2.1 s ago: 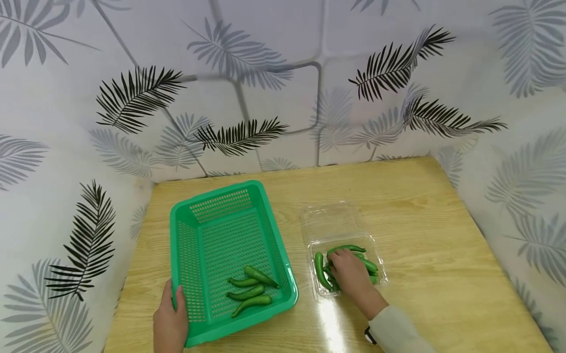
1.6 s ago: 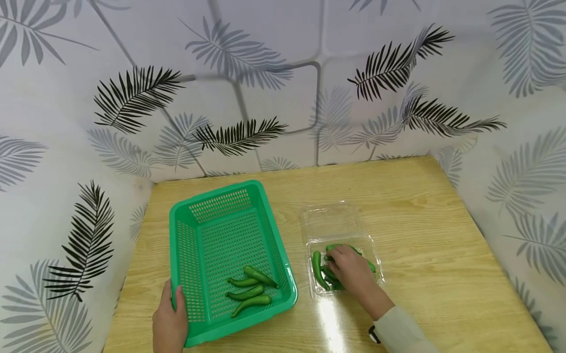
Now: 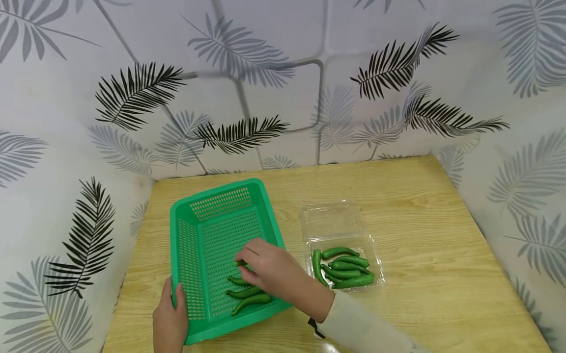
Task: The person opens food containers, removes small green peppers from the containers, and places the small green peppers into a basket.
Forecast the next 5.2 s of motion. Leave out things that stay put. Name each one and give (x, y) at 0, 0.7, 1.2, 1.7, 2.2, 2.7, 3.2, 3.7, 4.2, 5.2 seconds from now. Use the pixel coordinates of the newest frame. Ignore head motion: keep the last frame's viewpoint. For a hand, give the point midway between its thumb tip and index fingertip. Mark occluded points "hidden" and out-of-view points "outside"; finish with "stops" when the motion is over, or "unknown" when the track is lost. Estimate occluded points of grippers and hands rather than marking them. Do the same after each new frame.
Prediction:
small green pepper: (255, 265) (249, 278) (251, 278) (255, 280) (257, 279) (259, 279) stops
small green pepper: (349, 267) (349, 267) (349, 267) (349, 267) (349, 267) (349, 267) (349, 267) (349, 267) (348, 267) (322, 259)
right hand: (245, 257) (239, 275) (247, 277) (250, 281) (248, 276) (253, 271) (307, 244) (332, 253) (334, 260) (311, 252)

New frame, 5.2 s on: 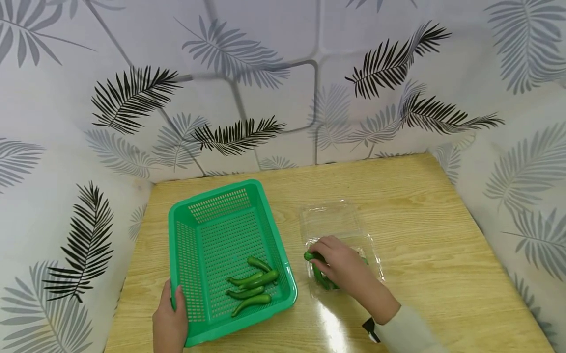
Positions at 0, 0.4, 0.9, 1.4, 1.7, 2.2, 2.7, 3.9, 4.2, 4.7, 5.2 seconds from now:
small green pepper: (320, 258) (287, 262) (244, 281) (240, 289) (247, 290) (255, 291) hidden (260, 292) stops
right hand: (309, 251) (278, 256) (241, 272) (234, 282) (241, 285) (254, 286) (250, 282) (332, 256) (336, 262) (335, 268) (337, 266)

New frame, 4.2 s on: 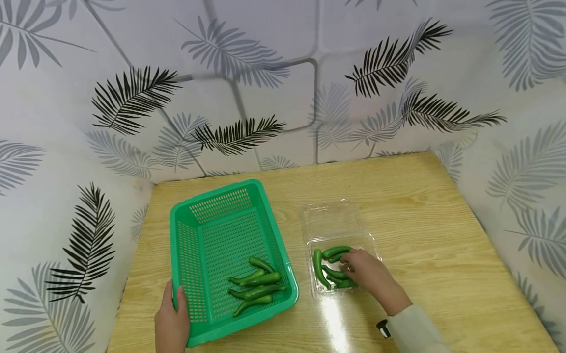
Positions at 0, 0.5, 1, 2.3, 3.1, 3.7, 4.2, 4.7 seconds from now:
pair of small green peppers: (341, 276) (341, 275) (342, 273) (318, 260) (250, 277) (225, 300) (225, 304) (233, 285)
right hand: (337, 261) (337, 267) (338, 266) (318, 254) (259, 268) (231, 287) (230, 292) (238, 274)

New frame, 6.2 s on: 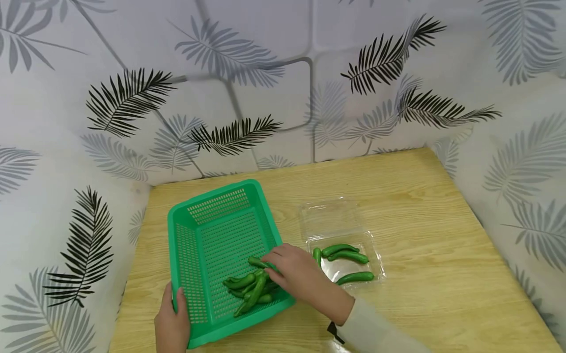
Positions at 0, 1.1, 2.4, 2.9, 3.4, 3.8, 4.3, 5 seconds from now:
small green pepper: (348, 255) (348, 255) (344, 255) (329, 252) (290, 259) (265, 269) (251, 280) (249, 281)
right hand: (265, 260) (337, 249) (342, 251) (324, 247) (287, 253) (267, 261) (252, 273) (249, 274)

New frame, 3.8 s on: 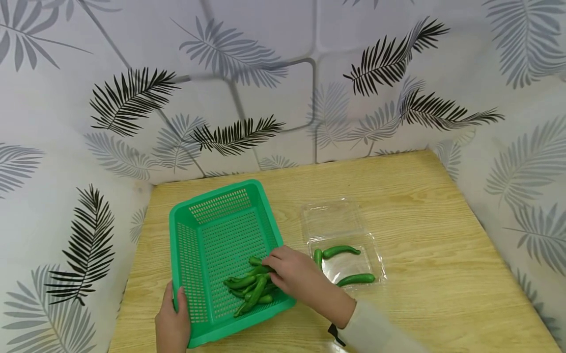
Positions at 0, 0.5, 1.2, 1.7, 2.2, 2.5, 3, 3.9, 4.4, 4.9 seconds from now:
small green pepper: (266, 270) (252, 280) (250, 282) stops
right hand: (268, 261) (253, 273) (250, 274) (253, 277) (254, 275) (257, 270) (281, 257) (336, 258) (339, 268) (340, 275)

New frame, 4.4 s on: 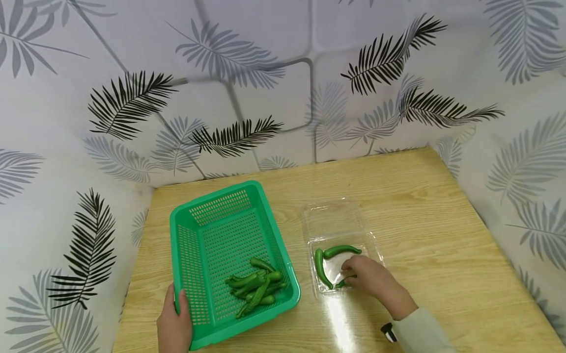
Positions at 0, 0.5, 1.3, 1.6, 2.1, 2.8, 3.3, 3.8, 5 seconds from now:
small green pepper: (353, 280) (352, 280) (350, 264) (340, 261) (301, 259) (256, 273) (245, 285) (242, 289) (246, 271)
right hand: (340, 267) (341, 275) (340, 259) (329, 256) (295, 257) (252, 269) (242, 279) (239, 285) (242, 281)

